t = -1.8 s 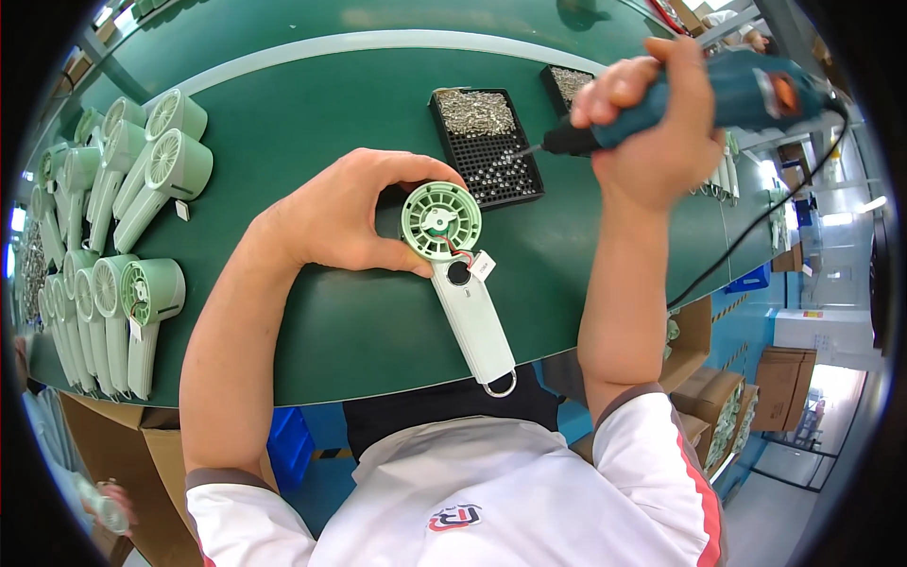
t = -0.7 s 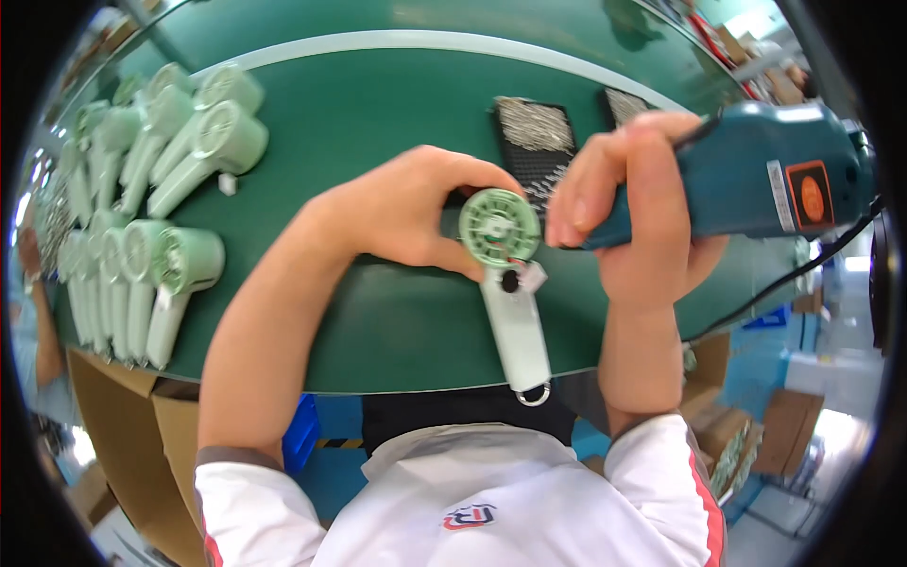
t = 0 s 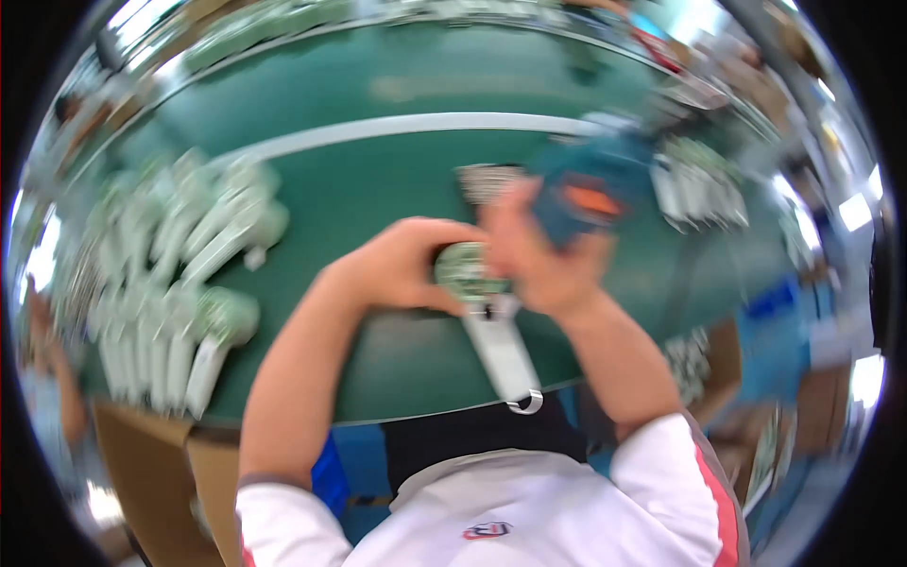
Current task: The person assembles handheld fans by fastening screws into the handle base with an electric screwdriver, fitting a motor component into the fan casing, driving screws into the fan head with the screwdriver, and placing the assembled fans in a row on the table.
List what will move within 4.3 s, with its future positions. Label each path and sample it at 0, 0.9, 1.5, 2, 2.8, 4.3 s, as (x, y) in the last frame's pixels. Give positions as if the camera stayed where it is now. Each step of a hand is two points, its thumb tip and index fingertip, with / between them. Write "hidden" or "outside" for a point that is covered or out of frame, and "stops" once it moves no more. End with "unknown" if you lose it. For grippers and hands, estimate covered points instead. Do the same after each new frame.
teal electric screwdriver: (574, 198) (607, 248) (617, 252) (605, 277) (605, 277) (627, 262)
mint green handheld fan: (489, 320) (489, 318) (507, 280) (480, 279) (628, 159) (638, 175)
mint green handheld fan: (215, 344) (215, 344) (215, 344) (215, 344) (215, 344) (368, 289)
left hand: (460, 316)/(489, 256) (457, 314)/(484, 251) (462, 252)/(476, 226) (455, 278)/(458, 222) (426, 224)/(439, 229) (398, 320)/(343, 300)
right hand: (493, 212)/(494, 213) (595, 278)/(627, 252) (605, 290)/(619, 264) (506, 345)/(523, 284) (615, 174)/(630, 178) (608, 255)/(638, 255)

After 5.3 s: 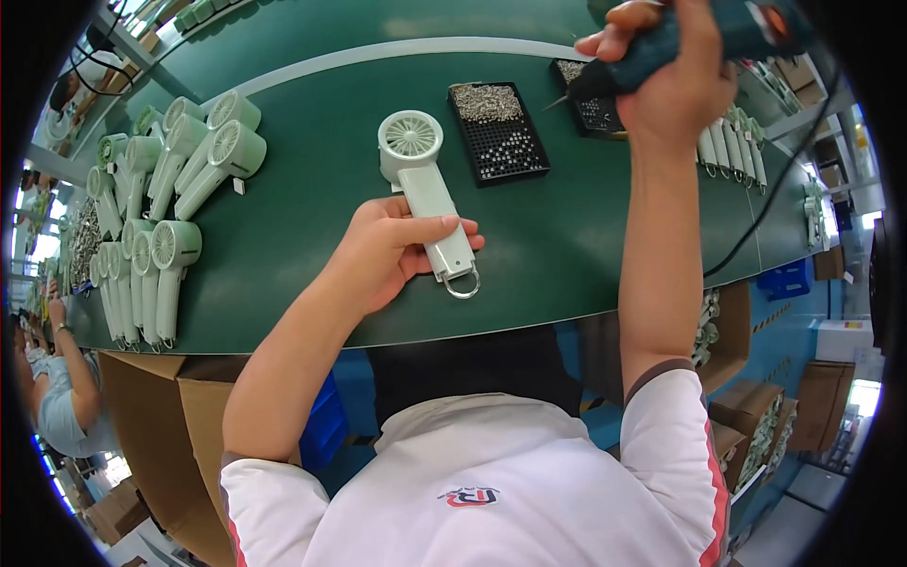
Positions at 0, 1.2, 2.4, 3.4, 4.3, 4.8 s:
teal electric screwdriver: (680, 43) (605, 50) (625, 84) (550, 108) (594, 74) (595, 172)
mint green handheld fan: (425, 196) (435, 157) (436, 159) (438, 158) (431, 154) (409, 143)
left hand: (451, 213)/(450, 205) (463, 172)/(464, 193) (463, 173)/(462, 192) (466, 175)/(467, 192) (452, 185)/(458, 189) (432, 183)/(404, 190)
right hand: outside outside/(575, 17) (681, 33)/(608, 8) (585, 82)/(489, 81) (518, 67)/(502, 90) (585, 187)/(615, 166)

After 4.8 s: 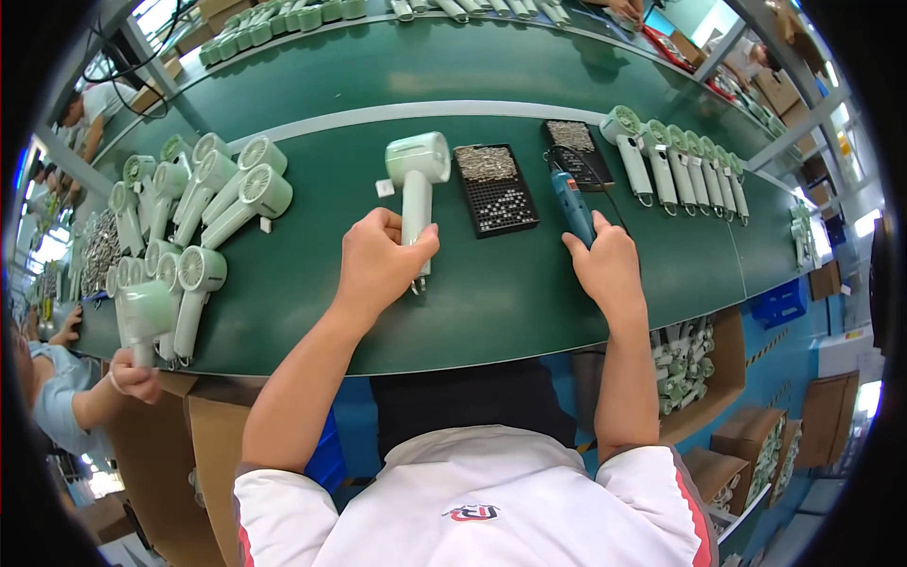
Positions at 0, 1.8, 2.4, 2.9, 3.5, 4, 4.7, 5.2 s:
teal electric screwdriver: (580, 220) (575, 234) (575, 234) (575, 234) (575, 234) (582, 216) (626, 98) (589, 124)
mint green handheld fan: (417, 198) (461, 282) (463, 274) (457, 279) (447, 282) (450, 283) (464, 287) (462, 286)
left hand: (437, 234)/(411, 240) (437, 257)/(453, 188) (430, 263)/(469, 183) (438, 259)/(463, 170) (428, 264)/(452, 209) (426, 266)/(452, 214) (440, 271)/(463, 222) (438, 273)/(462, 221)
right hand: (570, 235)/(597, 213) (451, 262)/(469, 227) (468, 247)/(483, 211) (463, 244)/(432, 188) (572, 241)/(593, 217) (574, 236)/(601, 224) (620, 62)/(600, 81) (570, 84)/(558, 96)

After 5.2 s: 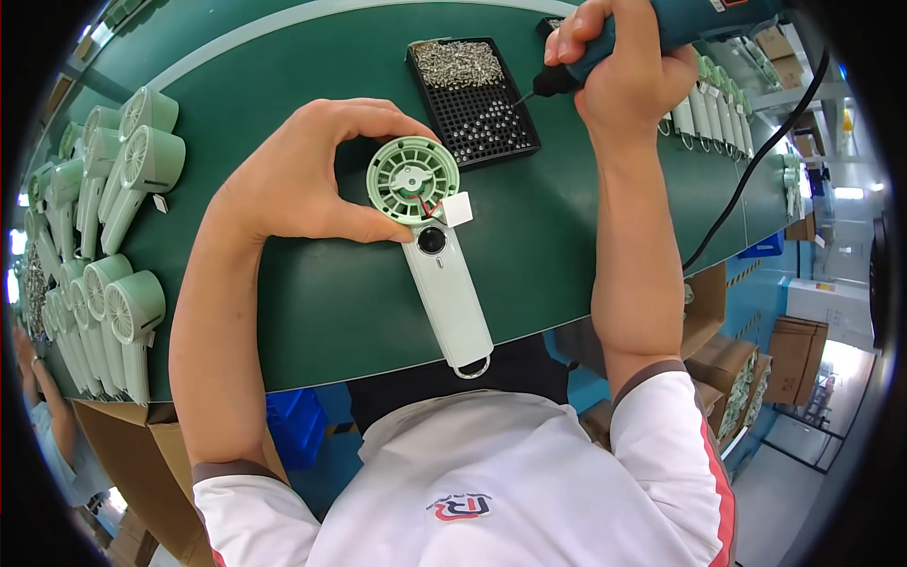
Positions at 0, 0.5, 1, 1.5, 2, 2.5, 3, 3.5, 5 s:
teal electric screwdriver: (652, 28) (652, 27) (656, 25) (693, 39) (548, 6) (436, 26) outside (654, 15) (663, 12)
right hand: outside outside outside outside (482, 10)/(407, 1) (305, 71)/(306, 93) (336, 52)/(327, 63) outside outside

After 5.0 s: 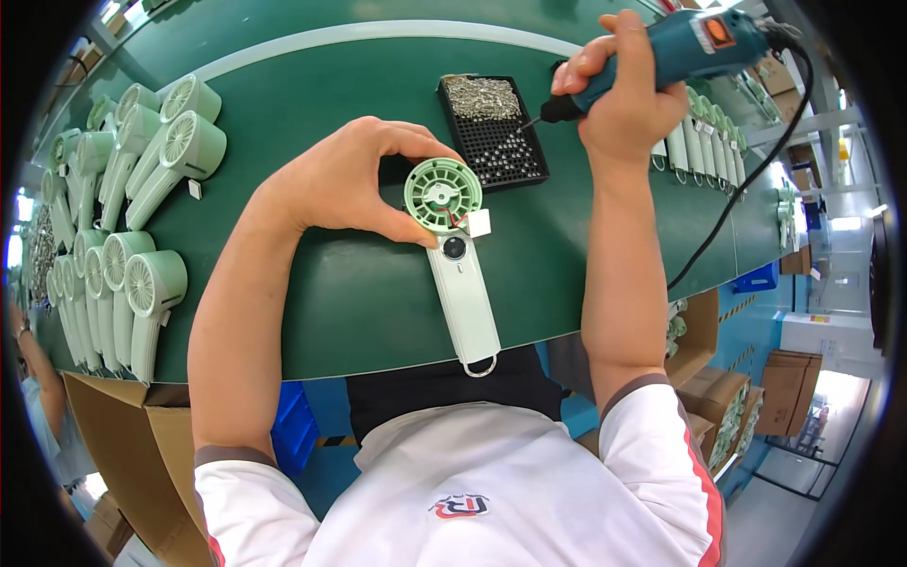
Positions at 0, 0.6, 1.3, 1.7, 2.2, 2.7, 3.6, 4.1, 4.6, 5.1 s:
teal electric screwdriver: (659, 64) (626, 54) (495, 39) (683, 83) (647, 67) (644, 68) (686, 87) (678, 121) (660, 108) (603, 86)
left hand: (427, 239)/(459, 173) (428, 242)/(453, 169) (430, 233)/(426, 177) (427, 239)/(460, 175) (422, 243)/(457, 174) unknown
right hand: (631, 13)/(606, 20) outside (399, 65)/(408, 99) (660, 36)/(633, 30) (622, 19)/(599, 33) (619, 21)/(597, 34) (662, 41)/(628, 32) (720, 77)/(643, 35) (667, 61)/(586, 32) (469, 95)/(470, 99)

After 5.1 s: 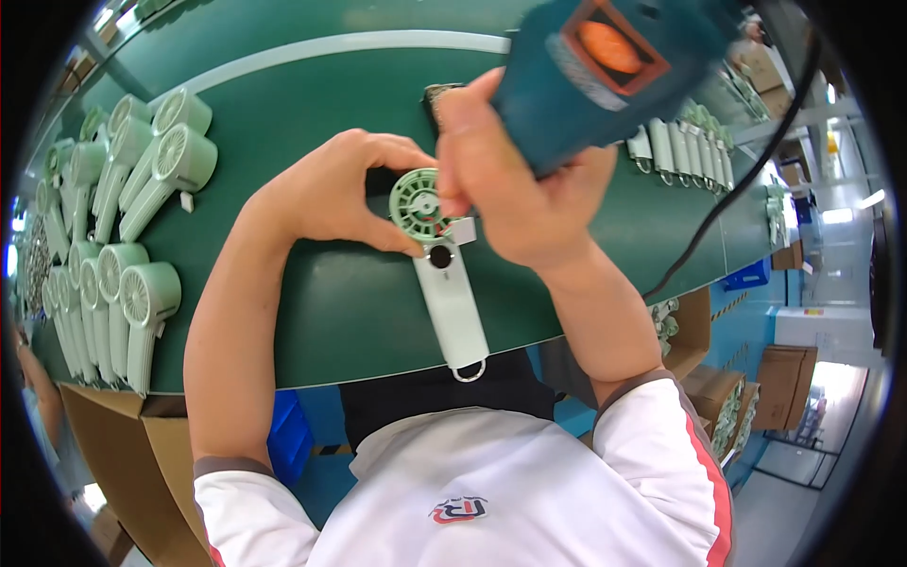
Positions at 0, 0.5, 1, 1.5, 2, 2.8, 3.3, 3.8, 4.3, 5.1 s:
teal electric screwdriver: (581, 92) (675, 89) (604, 196) (610, 218) (610, 218) (610, 218) (610, 218) (610, 218) (610, 218) (613, 211)
mint green handheld fan: (442, 268) (435, 257) (370, 247) (366, 247) (580, 201) (734, 224) (744, 233) stops
mint green handheld fan: (145, 320) (145, 320) (145, 320) (145, 320) (145, 320) (145, 320) (144, 316) (307, 246) (407, 201) (403, 170)
left hand: (411, 248)/(439, 178) (407, 241)/(440, 179) (345, 227)/(420, 125) (348, 230)/(411, 124) (447, 205)/(431, 94) (478, 280)/(501, 263) (156, 329)/(132, 308) (348, 262)/(291, 246) (440, 226)/(409, 238) (441, 180)/(427, 201)
right hand: (450, 106)/(451, 110) (580, 56)/(550, 58) (591, 220)/(628, 194) (559, 247)/(571, 218) (583, 260)/(631, 211) (735, 241)/(741, 243) (706, 267)/(712, 257) (385, 358)/(380, 311) (419, 281)/(407, 264) (608, 207)/(621, 214)

